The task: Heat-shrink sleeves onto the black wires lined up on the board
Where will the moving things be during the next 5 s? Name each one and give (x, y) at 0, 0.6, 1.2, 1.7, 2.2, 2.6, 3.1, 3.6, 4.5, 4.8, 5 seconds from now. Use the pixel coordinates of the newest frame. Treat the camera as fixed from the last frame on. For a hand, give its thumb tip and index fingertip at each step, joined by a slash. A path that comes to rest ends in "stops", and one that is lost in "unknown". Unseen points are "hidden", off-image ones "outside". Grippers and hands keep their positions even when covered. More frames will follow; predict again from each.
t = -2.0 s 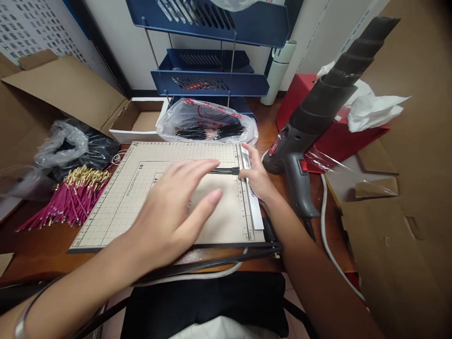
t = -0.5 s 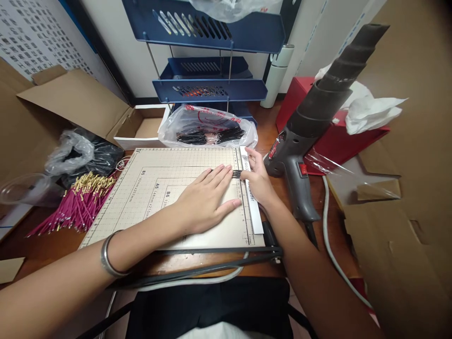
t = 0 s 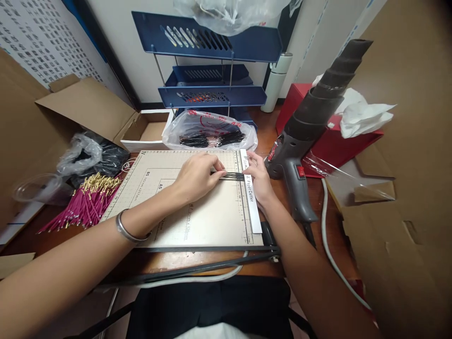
black wires with sleeves: (232, 176) (239, 177) (239, 176) (235, 175) (239, 177) (239, 175) (234, 174) (238, 176) (222, 171) (218, 172) (218, 172)
left hand: (224, 172)/(219, 175) (252, 203)/(237, 174) (253, 204)/(238, 175) (230, 177)/(231, 174) (240, 191)/(238, 175) (253, 205)/(239, 175) (239, 177)/(235, 174) (244, 197)/(237, 172) (225, 162)/(225, 165) (225, 165)/(224, 167) (225, 168)/(222, 168)
right hand: (243, 171)/(246, 154) (242, 171)/(246, 154) (242, 169)/(246, 154) (243, 168)/(246, 154) (243, 167)/(246, 154) (242, 168)/(246, 154) (241, 168)/(246, 154) (242, 167)/(246, 155) (239, 153)/(244, 141) (238, 151)/(236, 141) (238, 154)/(237, 142)

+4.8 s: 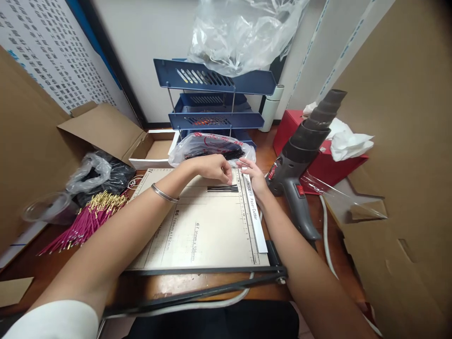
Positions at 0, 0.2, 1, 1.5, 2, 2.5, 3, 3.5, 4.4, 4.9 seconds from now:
black wire with sleeve: (229, 185) (230, 184) (232, 182) (231, 181) (232, 179) (232, 174) (232, 173) (232, 172) (229, 173) (227, 173)
left hand: (229, 182)/(228, 183) (229, 185)/(226, 184) (224, 178)/(226, 186) (225, 179)/(229, 183) (224, 176)/(229, 183) (226, 172)/(232, 176) (227, 172)/(231, 175) (227, 169)/(231, 172) (219, 171)/(226, 174) (212, 169)/(220, 174)

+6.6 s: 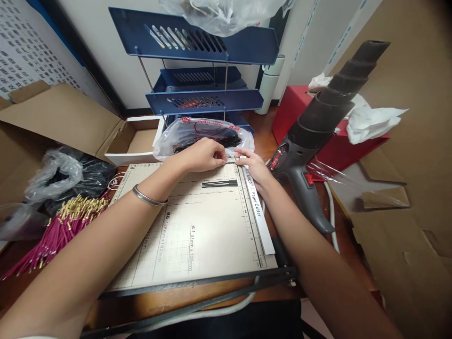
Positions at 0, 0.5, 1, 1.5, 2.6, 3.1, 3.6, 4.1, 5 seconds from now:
black wire with sleeve: hidden hidden hidden hidden hidden (227, 180) (232, 172) (231, 166) (232, 165)
left hand: (221, 162)/(223, 165) (222, 162)/(224, 165) (225, 161)/(226, 164) (224, 161)/(225, 163) (225, 161)/(225, 163) (225, 177)/(226, 182) (224, 170)/(226, 177) (224, 164)/(224, 168) (224, 163)/(224, 167)

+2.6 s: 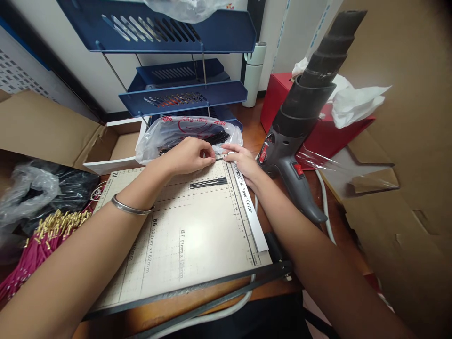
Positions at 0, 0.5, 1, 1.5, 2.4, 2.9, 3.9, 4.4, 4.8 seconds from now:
black wire with sleeve: hidden (215, 179) (221, 170) (220, 164) stops
black wire with sleeve: hidden hidden hidden hidden hidden hidden (216, 181) (221, 169) (221, 168)
left hand: (213, 160)/(214, 161) (213, 176)/(215, 181) (213, 169)/(215, 175) (211, 163)/(213, 167) (212, 161)/(213, 166) (212, 161)/(213, 165) (213, 177)/(216, 182) (211, 167)/(213, 173) (213, 166)/(214, 170)

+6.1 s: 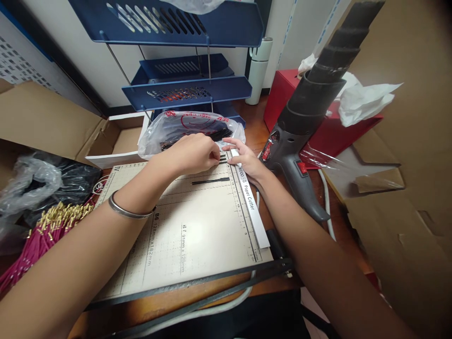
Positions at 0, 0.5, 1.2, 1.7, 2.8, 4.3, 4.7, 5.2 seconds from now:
left hand: (214, 161)/(215, 166) (214, 161)/(215, 166) (215, 161)/(212, 164) (216, 161)/(212, 163) (219, 157)/(215, 160) (222, 158)/(217, 161) (219, 170)/(217, 175) (218, 175)/(218, 180)

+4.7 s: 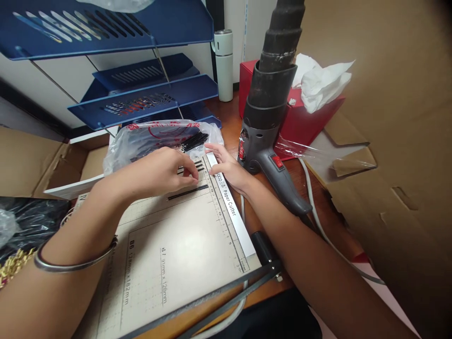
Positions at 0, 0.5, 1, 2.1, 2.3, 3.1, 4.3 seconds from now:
black wire with sleeve: (194, 189) (200, 185) (199, 186) (201, 176) stops

